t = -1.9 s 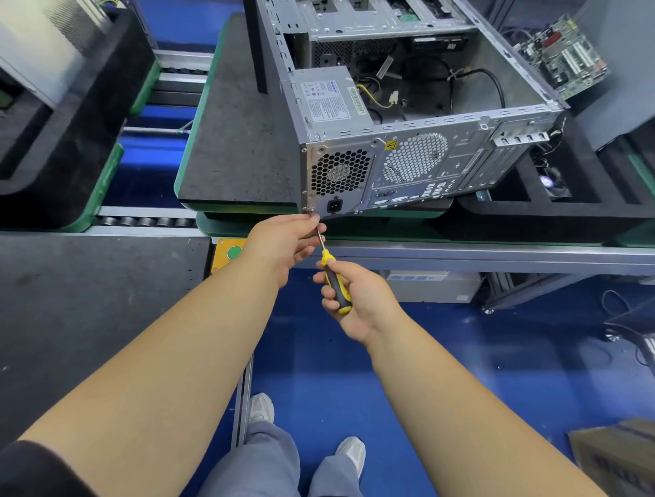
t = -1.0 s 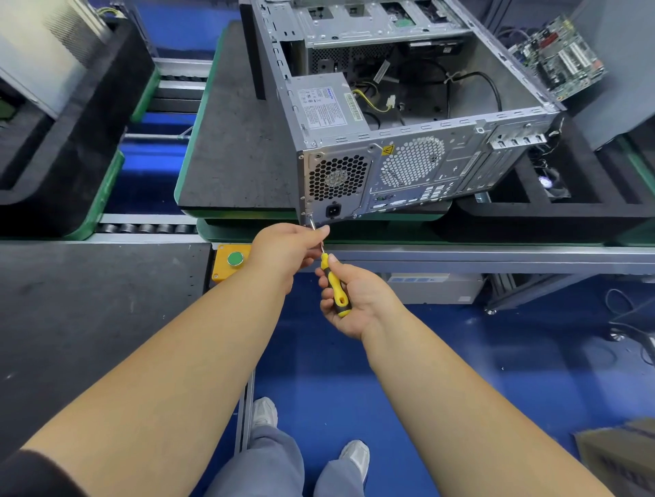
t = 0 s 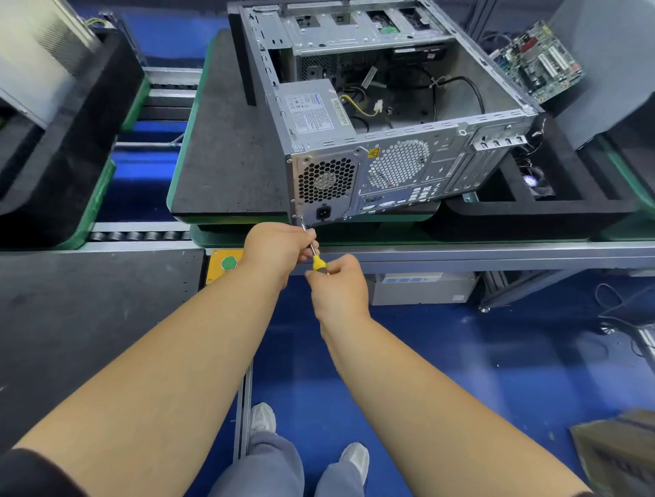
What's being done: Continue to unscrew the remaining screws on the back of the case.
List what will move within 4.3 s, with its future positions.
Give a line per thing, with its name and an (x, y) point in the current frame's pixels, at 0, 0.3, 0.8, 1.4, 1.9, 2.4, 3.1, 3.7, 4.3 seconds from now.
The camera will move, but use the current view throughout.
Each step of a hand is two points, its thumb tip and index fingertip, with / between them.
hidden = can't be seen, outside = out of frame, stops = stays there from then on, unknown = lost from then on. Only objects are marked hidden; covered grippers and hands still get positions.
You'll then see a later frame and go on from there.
left hand: (307, 232)/(313, 246) (311, 231)/(317, 240) (312, 224)/(314, 235) (305, 222)/(315, 231) (304, 223)/(314, 231) (302, 229)/(313, 229) (300, 229)/(313, 230) (298, 228)/(316, 227) (296, 228)/(309, 228)
right hand: (311, 268)/(320, 273) (311, 258)/(302, 282) (318, 256)/(312, 282) (315, 254)/(309, 282) (314, 258)/(312, 284) (310, 261)/(287, 275) (311, 250)/(303, 272) (305, 255)/(311, 278) (315, 260)/(292, 272)

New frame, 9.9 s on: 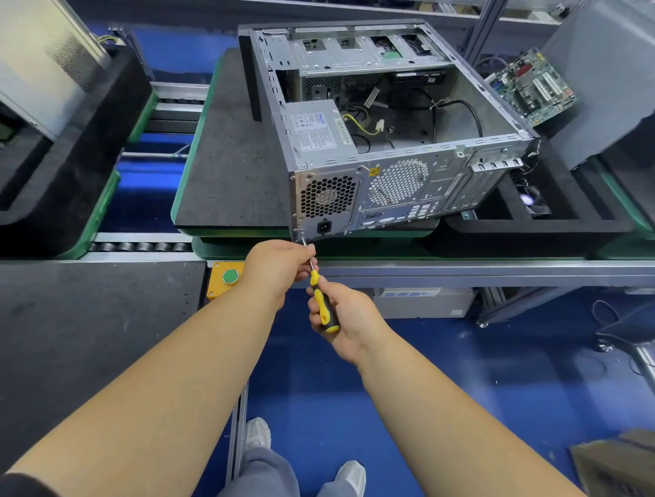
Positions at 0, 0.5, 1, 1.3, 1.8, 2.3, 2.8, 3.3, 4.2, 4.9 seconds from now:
left hand: (309, 243)/(315, 256) (312, 243)/(312, 255) (306, 242)/(312, 253) (315, 239)/(311, 255) (307, 245)/(314, 257) (315, 241)/(313, 255) (309, 244)/(316, 251) (286, 240)/(313, 242) (284, 238)/(312, 242) (294, 244)/(313, 240)
right hand: (317, 280)/(304, 292) (310, 277)/(310, 287) (316, 278)/(308, 287) (310, 278)/(310, 286) (320, 277)/(306, 288) (308, 277)/(308, 285) (324, 276)/(308, 287) (312, 277)/(314, 286) (315, 272)/(313, 281) (304, 276)/(313, 279)

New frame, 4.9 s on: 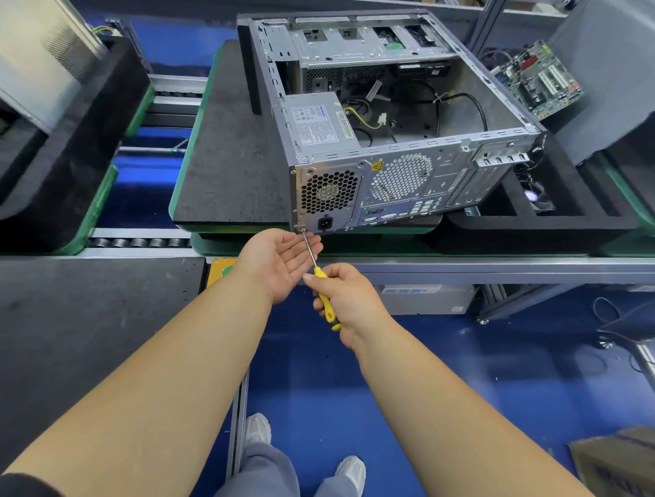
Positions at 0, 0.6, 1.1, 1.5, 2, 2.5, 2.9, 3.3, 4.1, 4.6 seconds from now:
yellow and black screwdriver: (321, 281) (321, 281) (328, 287) (435, 267) (621, 223) (634, 123) (551, 133) (526, 130) (527, 54) (383, 159)
left hand: (294, 240)/(313, 236) (299, 236)/(313, 236) (304, 238)/(313, 240) (382, 232)/(393, 242) (573, 205)/(574, 219) (593, 91)/(589, 98) (543, 84)/(550, 82) (529, 87)/(532, 84) (464, 80)/(471, 72) (318, 164)/(329, 155)
right hand: (304, 273)/(314, 276) (307, 270)/(312, 274) (315, 277)/(320, 283) (410, 262)/(409, 267) (575, 217)/(575, 206) (599, 116)/(596, 122) (528, 136)/(527, 134) (516, 138)/(507, 138) (522, 62)/(515, 41) (385, 157)/(369, 150)

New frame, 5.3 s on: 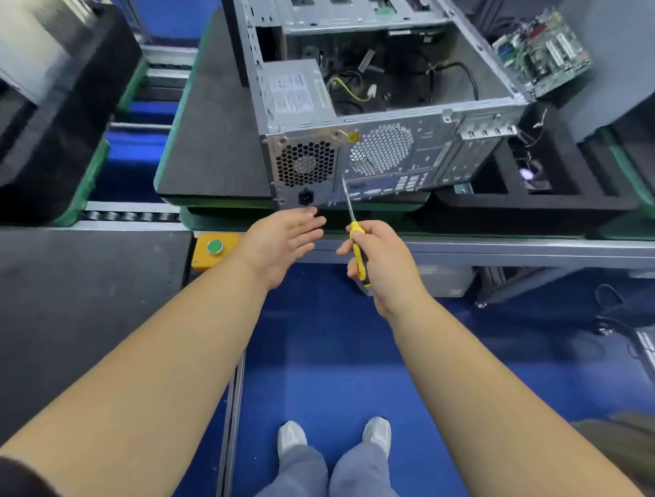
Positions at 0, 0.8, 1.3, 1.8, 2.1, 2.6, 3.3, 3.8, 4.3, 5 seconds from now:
yellow and black screwdriver: (356, 234) (347, 252) stops
left hand: (310, 217)/(319, 212) (300, 201)/(324, 206) (299, 199)/(323, 206) (306, 203)/(324, 205) (334, 221)/(336, 215) (338, 217)/(343, 220) (337, 216)/(344, 223) (336, 216)/(343, 217) (342, 225)/(344, 233) (337, 226)/(344, 224)
right hand: (356, 230)/(345, 228) (345, 248)/(338, 246) (341, 248)/(335, 246) (343, 244)/(339, 246) (338, 249)/(335, 249) (339, 247)/(339, 249) (335, 250)/(342, 248) (350, 249)/(330, 260) (344, 248)/(329, 258) (345, 244)/(334, 260)

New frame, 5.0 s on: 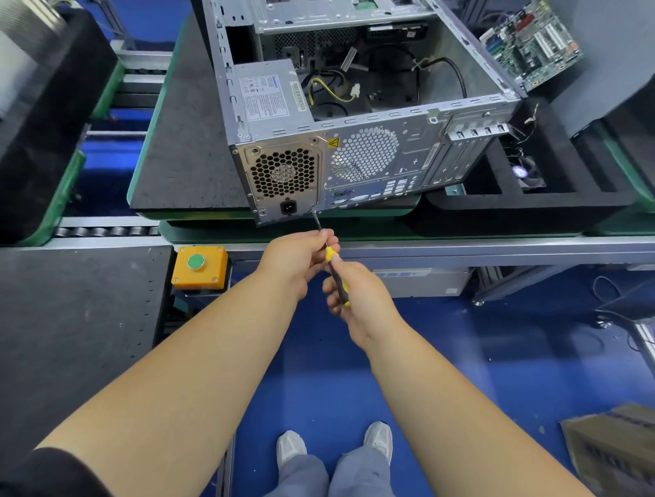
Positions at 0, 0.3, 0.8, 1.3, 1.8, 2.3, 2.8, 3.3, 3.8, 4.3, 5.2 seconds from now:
left hand: (323, 235)/(330, 233) (316, 228)/(328, 226) (301, 231)/(320, 217) (302, 233)/(321, 219) (300, 230)/(319, 219) (299, 230)/(319, 220) (317, 229)/(324, 219) (320, 225)/(324, 217) (326, 225)/(321, 229) (322, 227)/(321, 227) (325, 225)/(326, 232)
right hand: (332, 255)/(320, 272) (338, 263)/(319, 272) (329, 268)/(333, 274) (333, 263)/(318, 273) (329, 256)/(322, 271) (333, 258)/(319, 271) (325, 256)/(323, 265) (331, 258)/(316, 273) (321, 261)/(320, 271) (331, 260)/(318, 269) (333, 256)/(322, 262)

